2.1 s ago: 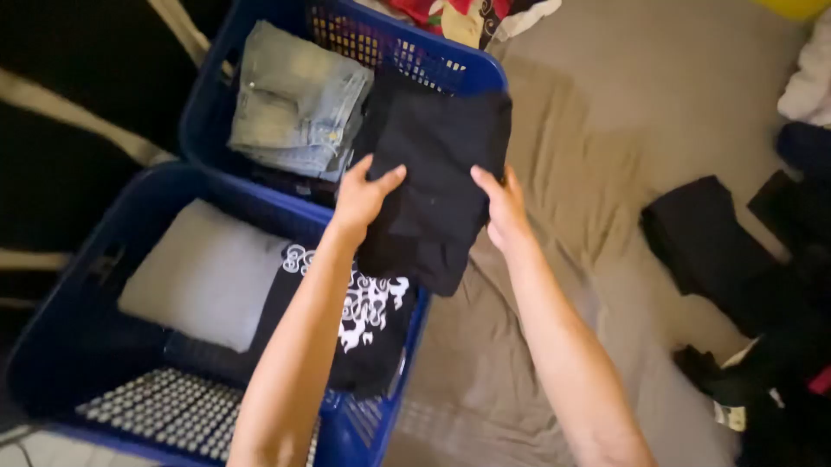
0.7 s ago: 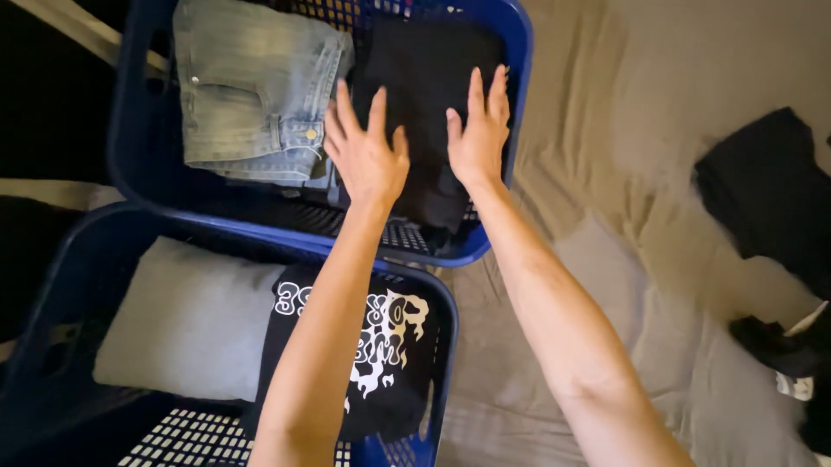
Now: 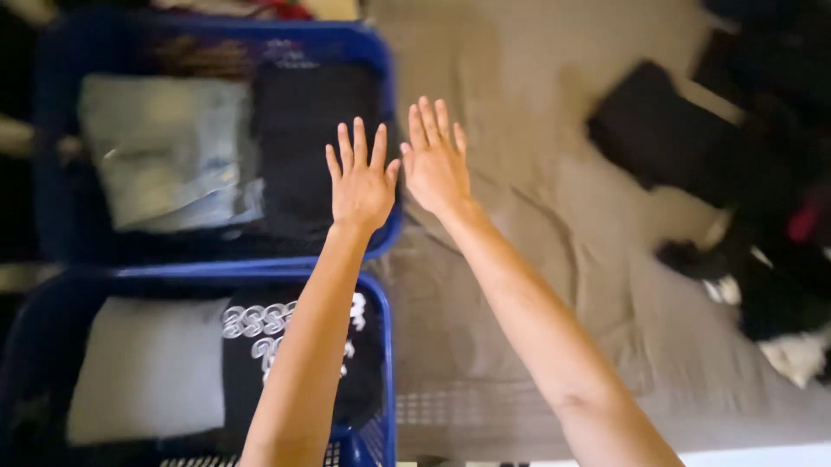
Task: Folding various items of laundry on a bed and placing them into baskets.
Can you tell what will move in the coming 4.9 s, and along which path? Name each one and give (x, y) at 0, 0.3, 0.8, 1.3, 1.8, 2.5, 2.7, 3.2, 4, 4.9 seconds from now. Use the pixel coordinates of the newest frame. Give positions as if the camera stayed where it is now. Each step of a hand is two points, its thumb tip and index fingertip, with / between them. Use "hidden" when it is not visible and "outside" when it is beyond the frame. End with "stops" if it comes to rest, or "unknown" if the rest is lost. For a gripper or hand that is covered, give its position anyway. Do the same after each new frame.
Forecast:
black trousers: (682, 143) (682, 143) (682, 143) (682, 143) (675, 179) (651, 254) (614, 292) (563, 292) (533, 329) (572, 345)
left hand: (397, 164)/(380, 126) (568, 228)/(571, 190) (709, 323)/(722, 289) (690, 271)/(693, 250) (660, 265)/(658, 241) (587, 312)/(569, 299) (582, 346)/(558, 322) (535, 354)/(545, 325) (505, 399)/(499, 375) (580, 377)/(579, 352)
right hand: (405, 147)/(416, 107) (581, 218)/(599, 182) (723, 320)/(747, 297) (695, 265)/(707, 249) (663, 196)/(660, 205) (569, 319)/(571, 309) (514, 361)/(513, 352) (587, 328)/(584, 308) (598, 305)/(614, 291) (748, 381)/(757, 379)

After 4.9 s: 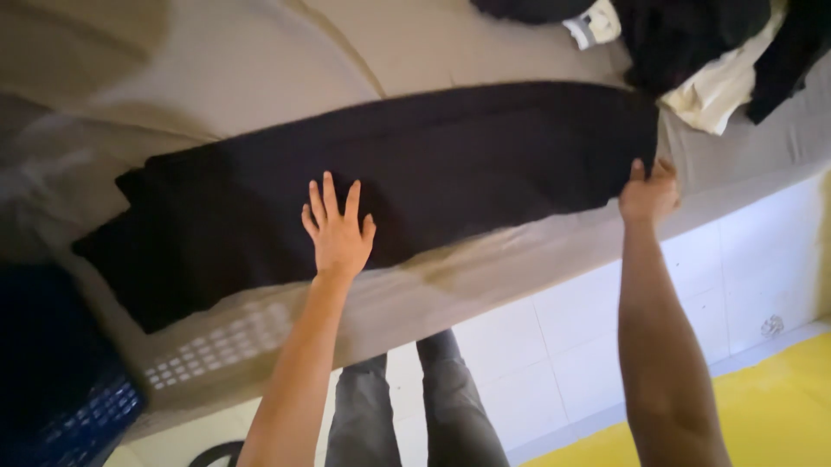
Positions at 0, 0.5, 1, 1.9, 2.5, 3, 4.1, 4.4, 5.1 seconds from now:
black trousers: (383, 179) (356, 431) outside hidden hidden hidden hidden hidden hidden
left hand: (368, 219)/(355, 182) (429, 245)/(469, 183) (767, 396)/(813, 269) unknown
right hand: (636, 163)/(650, 157) (731, 288)/(727, 287) unknown

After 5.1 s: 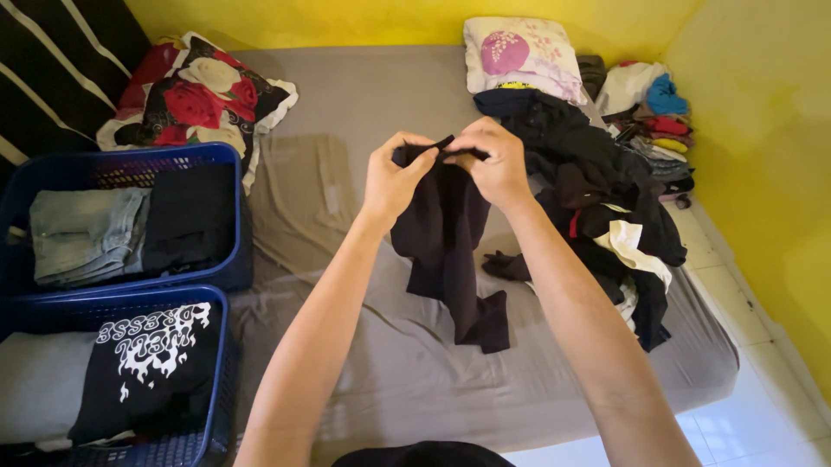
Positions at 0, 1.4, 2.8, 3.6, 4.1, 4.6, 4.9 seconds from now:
black trousers: (444, 233) (442, 239) (375, 300) (388, 295) (414, 307) (423, 311) (427, 311)
left hand: (433, 152)/(430, 147) (429, 165)/(427, 160) (426, 315)/(428, 288) (429, 322)/(425, 301) (410, 341)/(420, 324) (409, 349)/(417, 333) (447, 346)/(452, 329)
right hand: (450, 160)/(454, 147) (452, 167)/(456, 149) (480, 316)/(488, 302) (509, 297)/(512, 296) (636, 332)/(638, 325) (631, 316)/(635, 311) (606, 314)/(615, 320)

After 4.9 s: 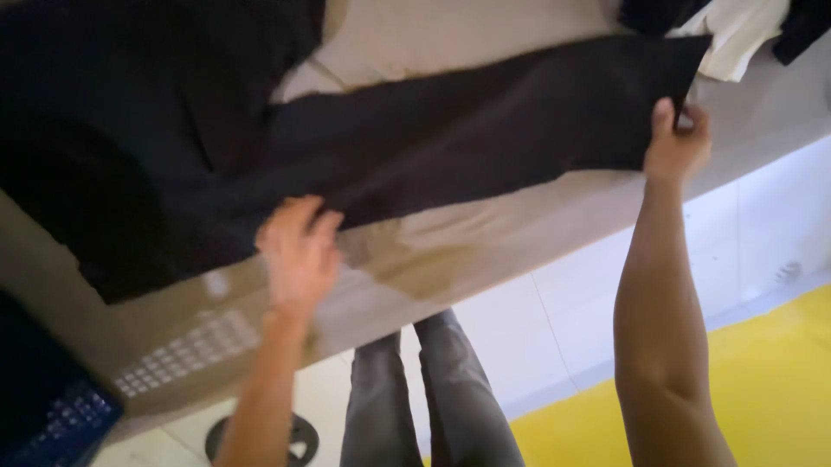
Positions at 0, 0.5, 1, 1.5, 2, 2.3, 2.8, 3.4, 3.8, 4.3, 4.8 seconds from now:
black trousers: (279, 149) (300, 169) (249, 176) (194, 179) (174, 167) (205, 178) (210, 162) (298, 152) (307, 145) (303, 149) (278, 153)
left hand: (333, 244)/(336, 214) (398, 221)/(412, 201) (400, 214)/(400, 201) (197, 71)/(152, 20) (216, 52)/(175, 13) (310, 235)/(328, 221) (312, 162)/(287, 127) (271, 139)/(236, 98) (229, 137)/(190, 99) (175, 136)/(152, 113) outside
right hand: (670, 91)/(681, 99) (676, 97)/(677, 106) (596, 134)/(608, 111) (393, 117)/(384, 93) (354, 61)/(368, 55) outside/(386, 13) (321, 28)/(341, 12) (577, 10)/outside (649, 24)/(671, 26) (611, 52)/(655, 40) (642, 42)/(629, 32)

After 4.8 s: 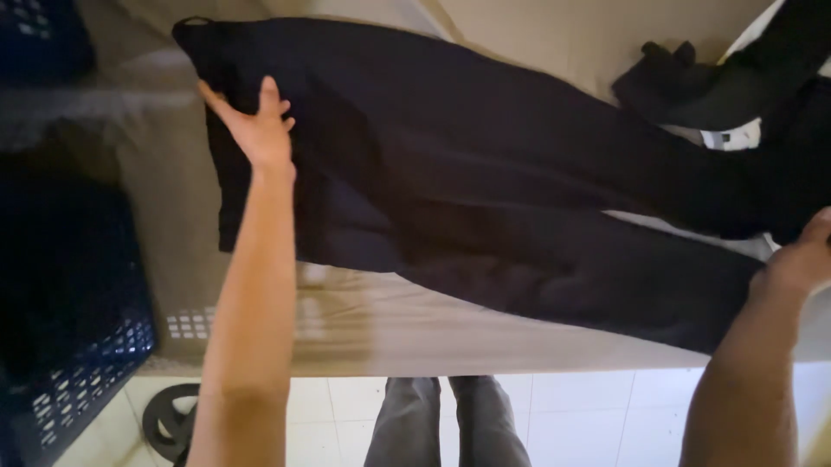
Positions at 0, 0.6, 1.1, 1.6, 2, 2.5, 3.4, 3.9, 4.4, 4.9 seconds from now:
black trousers: (467, 182) (433, 192) (427, 192) (434, 208) (434, 201) (457, 210) (446, 218) (463, 218) (516, 225) (607, 271)
left hand: (270, 83)/(207, 69) (94, 185)/(82, 178) (155, 194)/(156, 198) (169, 214)/(123, 213) (375, 173)/(367, 142) (386, 151)/(372, 145) (512, 283)/(521, 251) (515, 278)/(509, 277) (680, 297)/(702, 286) (734, 256)/(750, 250)
right hand: (828, 215)/(812, 200) (777, 255)/(788, 251) (710, 239)/(709, 244) (701, 293)/(704, 288) (699, 230)/(699, 243) (824, 266)/(804, 280) (786, 228)/(800, 235) (790, 279)/(780, 293) (736, 326)/(749, 345) (744, 345)/(762, 354)

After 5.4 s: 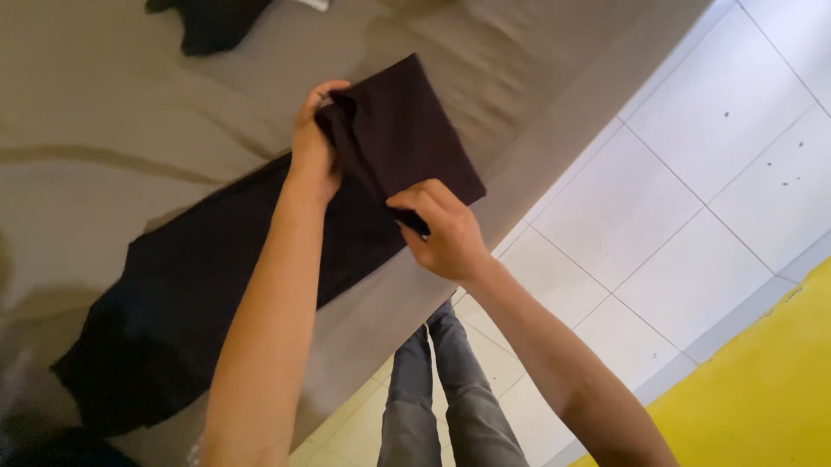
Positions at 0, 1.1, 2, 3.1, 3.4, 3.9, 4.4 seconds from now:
black trousers: (266, 253) (230, 272) (125, 333) (110, 350) (41, 419) (56, 435) (66, 408)
left hand: (325, 96)/(349, 88) (323, 137)/(324, 75) (145, 243)/(152, 234) (180, 323)/(133, 306) (140, 448)/(58, 431) outside (72, 449)/(47, 455)
right hand: (402, 223)/(394, 201) (406, 163)/(422, 146) (230, 309)/(240, 295) (171, 298)/(161, 280) (63, 373)/(70, 359) (24, 437)/(35, 419) (104, 382)/(69, 359)

